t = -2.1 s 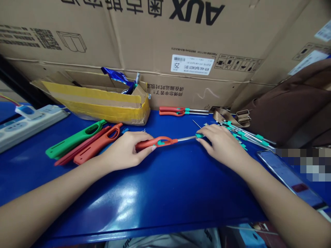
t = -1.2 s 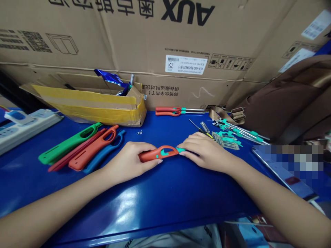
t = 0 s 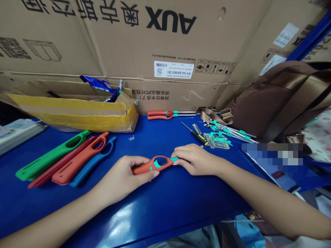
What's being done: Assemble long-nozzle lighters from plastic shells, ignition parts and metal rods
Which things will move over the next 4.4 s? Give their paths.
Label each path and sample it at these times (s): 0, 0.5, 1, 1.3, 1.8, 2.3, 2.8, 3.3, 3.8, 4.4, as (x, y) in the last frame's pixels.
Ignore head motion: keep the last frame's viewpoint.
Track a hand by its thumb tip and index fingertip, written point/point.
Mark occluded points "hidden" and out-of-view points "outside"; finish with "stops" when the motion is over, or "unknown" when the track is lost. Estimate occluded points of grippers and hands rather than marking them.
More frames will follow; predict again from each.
orange long-nozzle lighter: (157, 164) (156, 164) (163, 163) (161, 162) (165, 159) (168, 161) (166, 163) (166, 163) (171, 162) (169, 163)
black and yellow screwdriver: (197, 136) (197, 136) (197, 136) (197, 136) (197, 136) (196, 134) (160, 142) (160, 142) (183, 126) (176, 136)
left hand: (160, 173)/(157, 174) (155, 170)/(156, 167) (152, 168)/(157, 163) (154, 168)/(160, 158) (151, 165)/(153, 156) (153, 168)/(155, 161) (152, 172)/(160, 158) (152, 173)/(160, 159) (155, 165)/(158, 154) (153, 158)/(155, 161)
right hand: (174, 162)/(173, 164) (175, 160)/(172, 160) (174, 162)/(175, 163) (175, 161)/(176, 161) (184, 159)/(187, 155) (196, 138)/(201, 138) (165, 146)/(166, 146) (163, 145)/(166, 145) (187, 116)/(188, 123) (181, 123)/(180, 131)

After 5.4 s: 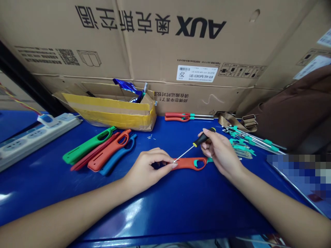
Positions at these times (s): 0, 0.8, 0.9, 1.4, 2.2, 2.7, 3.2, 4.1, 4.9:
orange long-nozzle lighter: (190, 163) (191, 163) (191, 163) (188, 164) (196, 169) (193, 170) (194, 170) (191, 171) (189, 172)
black and yellow screwdriver: (200, 141) (202, 143) (203, 144) (208, 156) (214, 143) (202, 150) (206, 151) (201, 154) (196, 155)
left hand: (176, 165)/(178, 166) (175, 168)/(176, 168) (175, 168)/(175, 169) (176, 169)/(176, 169) (182, 181)/(184, 166) (181, 181)/(185, 169) stops
right hand: (202, 128)/(200, 137) (204, 131)/(202, 138) (206, 134)/(204, 139) (206, 156)/(203, 152) (202, 133)/(209, 129) (189, 144)/(196, 138) (191, 146)/(198, 139) (187, 150)/(193, 144) (182, 158)/(183, 137)

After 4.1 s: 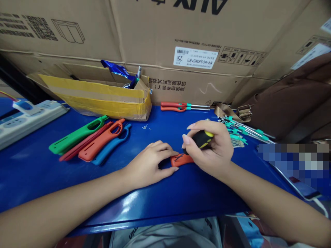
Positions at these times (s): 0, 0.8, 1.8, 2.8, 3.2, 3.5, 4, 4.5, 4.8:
black and yellow screwdriver: (198, 141) (193, 141) (188, 138) (193, 140) (192, 139) (195, 141) (192, 137) (189, 140) (190, 138)
right hand: (184, 138)/(190, 130) (178, 145)/(180, 123) (187, 143)/(178, 119) (193, 144)/(180, 121) (196, 138)/(181, 120) (187, 145)/(181, 126) (195, 138)/(181, 119) (189, 145)/(179, 124) (190, 144)/(180, 118)

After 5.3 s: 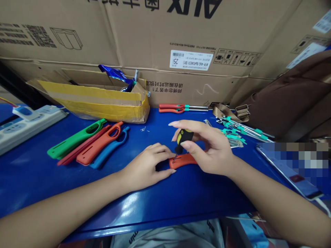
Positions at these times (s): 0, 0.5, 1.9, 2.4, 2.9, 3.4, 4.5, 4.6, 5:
orange long-nozzle lighter: (186, 160) (184, 161) (185, 160) (181, 162) (181, 164) (177, 159) (179, 114) stops
black and yellow screwdriver: (183, 140) (187, 143) (181, 142) (184, 142) (180, 149) (225, 111) (209, 132) (207, 133) (210, 131)
left hand: (175, 171)/(178, 159) (175, 171)/(179, 159) (176, 170)/(178, 159) (175, 169)/(178, 160) (174, 170)/(178, 163) (156, 169)/(165, 153) (169, 116)/(172, 115) (169, 115)/(172, 114) (175, 117)/(173, 112)
right hand: (182, 144)/(172, 125) (181, 151)/(176, 134) (183, 146)/(170, 131) (177, 150)/(174, 133) (170, 166)/(169, 140) (213, 110)/(211, 97) (199, 134)/(198, 129) (198, 135)/(198, 129) (201, 133)/(200, 128)

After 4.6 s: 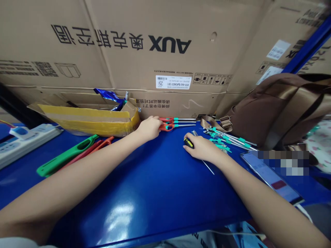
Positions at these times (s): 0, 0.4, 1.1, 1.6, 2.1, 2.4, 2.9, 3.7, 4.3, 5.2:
black and yellow screwdriver: (191, 145) (194, 143) (194, 142) (198, 141) (197, 142) (196, 142) (194, 143) (187, 144) stops
blue plastic shell half: (98, 163) (98, 163) (98, 163) (98, 163) (120, 160) (132, 158) (159, 169) (160, 162) (164, 156) (161, 163)
blue plastic shell half: hidden hidden hidden hidden hidden hidden hidden (161, 168) (162, 168) (162, 180)
left hand: (159, 129)/(162, 127) (164, 130)/(163, 126) (165, 129)/(164, 126) (150, 154)/(154, 151) (116, 155)/(117, 152) (125, 166)/(130, 161) (157, 184)/(165, 176) (155, 172)/(159, 156) (153, 168)/(154, 147) (154, 177)/(158, 170)
right hand: (186, 147)/(185, 141) (188, 144)/(188, 140) (191, 145)/(188, 137) (196, 143)/(193, 138) (195, 143)/(192, 135) (195, 143)/(191, 135) (183, 147)/(177, 140) (172, 159)/(167, 157) (179, 149)/(175, 150) (175, 171)/(172, 168)

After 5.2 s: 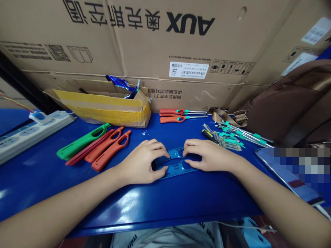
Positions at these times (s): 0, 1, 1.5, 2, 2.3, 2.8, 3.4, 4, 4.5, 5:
black and yellow screwdriver: (209, 136) (209, 136) (209, 136) (209, 136) (209, 136) (209, 132) (203, 126) (189, 129) (191, 126) (192, 126)
blue plastic shell half: (174, 153) (176, 149) (176, 149) (176, 148) (176, 147) stops
blue plastic shell half: (174, 169) (176, 162) (176, 162) (176, 161) (176, 159) (181, 158) stops
left hand: (167, 167)/(170, 160) (170, 164)/(175, 153) (163, 158)/(174, 153) (164, 158)/(174, 153) (165, 156)/(173, 152) (172, 165)/(179, 153) (170, 164)/(177, 155) (171, 164)/(177, 155) (170, 163)/(177, 155) (171, 165)/(175, 153)
right hand: (187, 162)/(184, 159) (187, 157)/(186, 158) (186, 160)/(185, 157) (185, 156)/(185, 155) (184, 154)/(184, 153) (200, 137)/(203, 131) (201, 131)/(199, 126) (191, 131)/(187, 128) (193, 128)/(190, 127) (225, 127)/(223, 125)

